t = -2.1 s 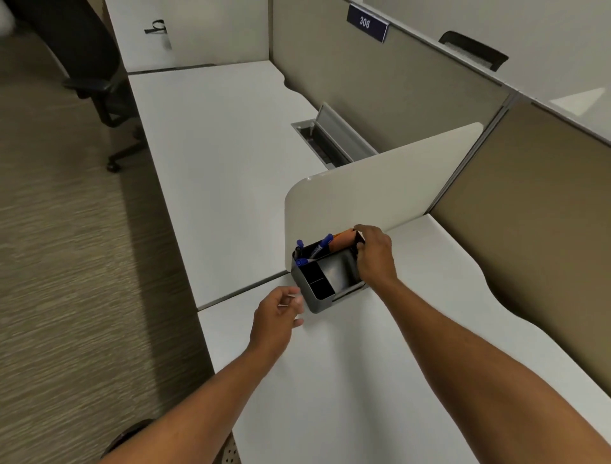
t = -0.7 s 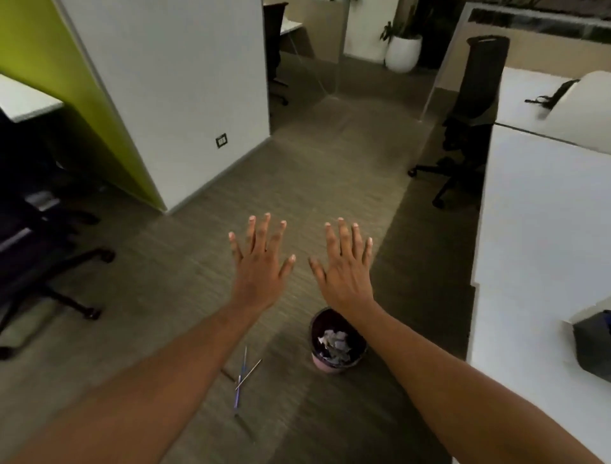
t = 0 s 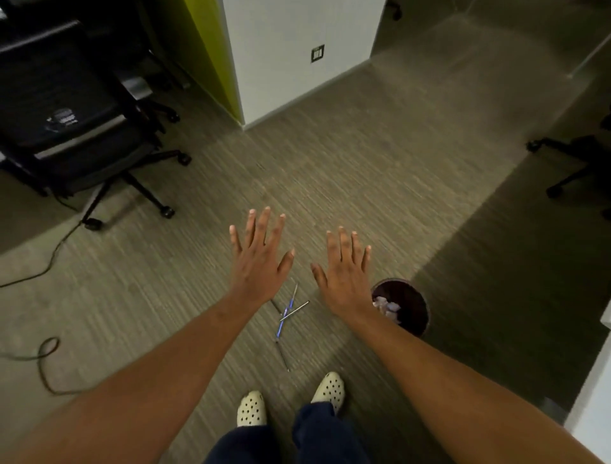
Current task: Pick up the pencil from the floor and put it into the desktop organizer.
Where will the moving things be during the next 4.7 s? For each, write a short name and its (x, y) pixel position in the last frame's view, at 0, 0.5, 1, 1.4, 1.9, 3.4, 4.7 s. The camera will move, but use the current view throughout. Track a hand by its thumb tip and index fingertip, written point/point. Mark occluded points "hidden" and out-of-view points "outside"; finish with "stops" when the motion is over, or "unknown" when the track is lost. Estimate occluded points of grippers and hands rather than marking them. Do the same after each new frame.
short striped pencil: (283, 356) (283, 356) (283, 356) (279, 350) (265, 339) (259, 327) (492, 323)
long silver striped pencil: (295, 310) (295, 310) (295, 310) (295, 310) (295, 310) (262, 326) (477, 318)
dark pencil with yellow end: (276, 306) (276, 306) (276, 306) (276, 306) (276, 306) (270, 299) (513, 321)
left hand: (292, 252)/(280, 218) (281, 288)/(275, 266) (268, 322)/(267, 305) (266, 347)/(267, 349) (268, 335)/(271, 338) (262, 324)/(264, 325) (501, 332)/(510, 331)
right hand: (314, 262)/(332, 235) (303, 292)/(311, 273) (289, 344)/(294, 342) (283, 357)/(285, 356) (267, 343)/(270, 345) (280, 307)/(277, 305) (539, 314)/(546, 304)

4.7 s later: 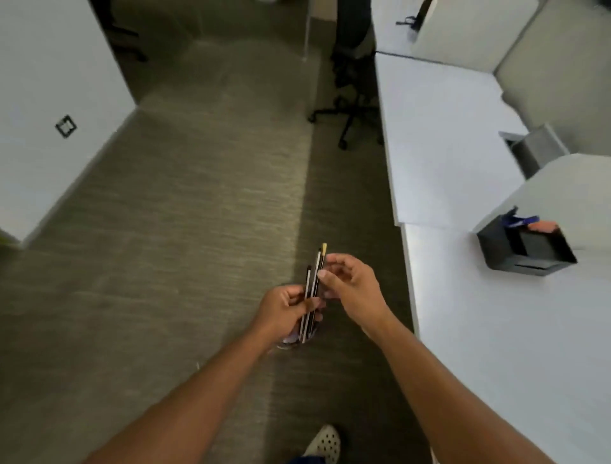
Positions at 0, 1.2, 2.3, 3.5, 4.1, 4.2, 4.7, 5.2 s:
short striped pencil: (305, 303) (534, 239) (494, 241) (503, 235) (498, 231) (502, 232) (526, 243) (557, 212)
long silver striped pencil: (312, 295) (528, 242) (492, 241) (566, 214) (539, 236) stops
dark pencil with yellow end: (318, 290) (574, 240) (525, 220) (522, 226) stops
left hand: (315, 304)/(320, 299) (537, 246)/(542, 243) (496, 246)/(499, 242) (503, 245)/(499, 243) (499, 241)/(496, 238) (501, 242)/(499, 238) (518, 258)/(511, 243) (499, 256)/(487, 235)
right hand: (323, 276)/(324, 264) (593, 229)/outside (523, 230)/(520, 217) (568, 213)/(570, 214) (539, 245)/(541, 234) (544, 252)/(547, 243) (539, 235)/(543, 228) (568, 206)/(565, 201)

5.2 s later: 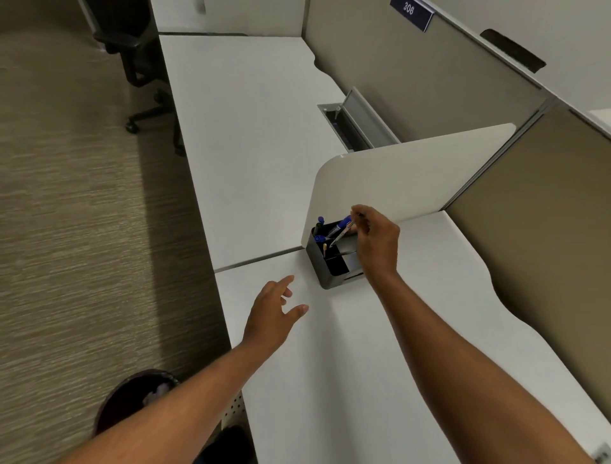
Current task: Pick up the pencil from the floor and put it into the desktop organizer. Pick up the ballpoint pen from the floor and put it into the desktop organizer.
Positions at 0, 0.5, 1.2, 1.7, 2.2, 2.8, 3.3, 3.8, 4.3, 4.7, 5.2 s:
left hand: (306, 303)/(292, 275) (298, 297)/(285, 271) (308, 319)/(297, 289) (110, 439)/(81, 393) outside outside outside outside outside outside outside
right hand: (356, 217)/(353, 210) (342, 239)/(334, 232) (308, 337)/(316, 311) (152, 427)/(163, 373) outside outside outside outside outside outside outside

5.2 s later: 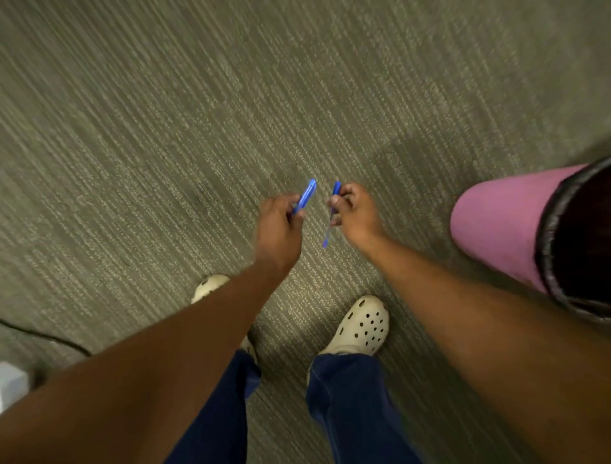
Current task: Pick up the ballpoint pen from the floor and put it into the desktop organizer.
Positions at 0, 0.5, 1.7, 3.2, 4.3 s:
bright blue ballpoint pen: (301, 204) (504, 122) hidden hidden hidden
left hand: (297, 212)/(297, 199) (518, 168)/(559, 103) unknown
right hand: (334, 200)/(334, 198) outside unknown

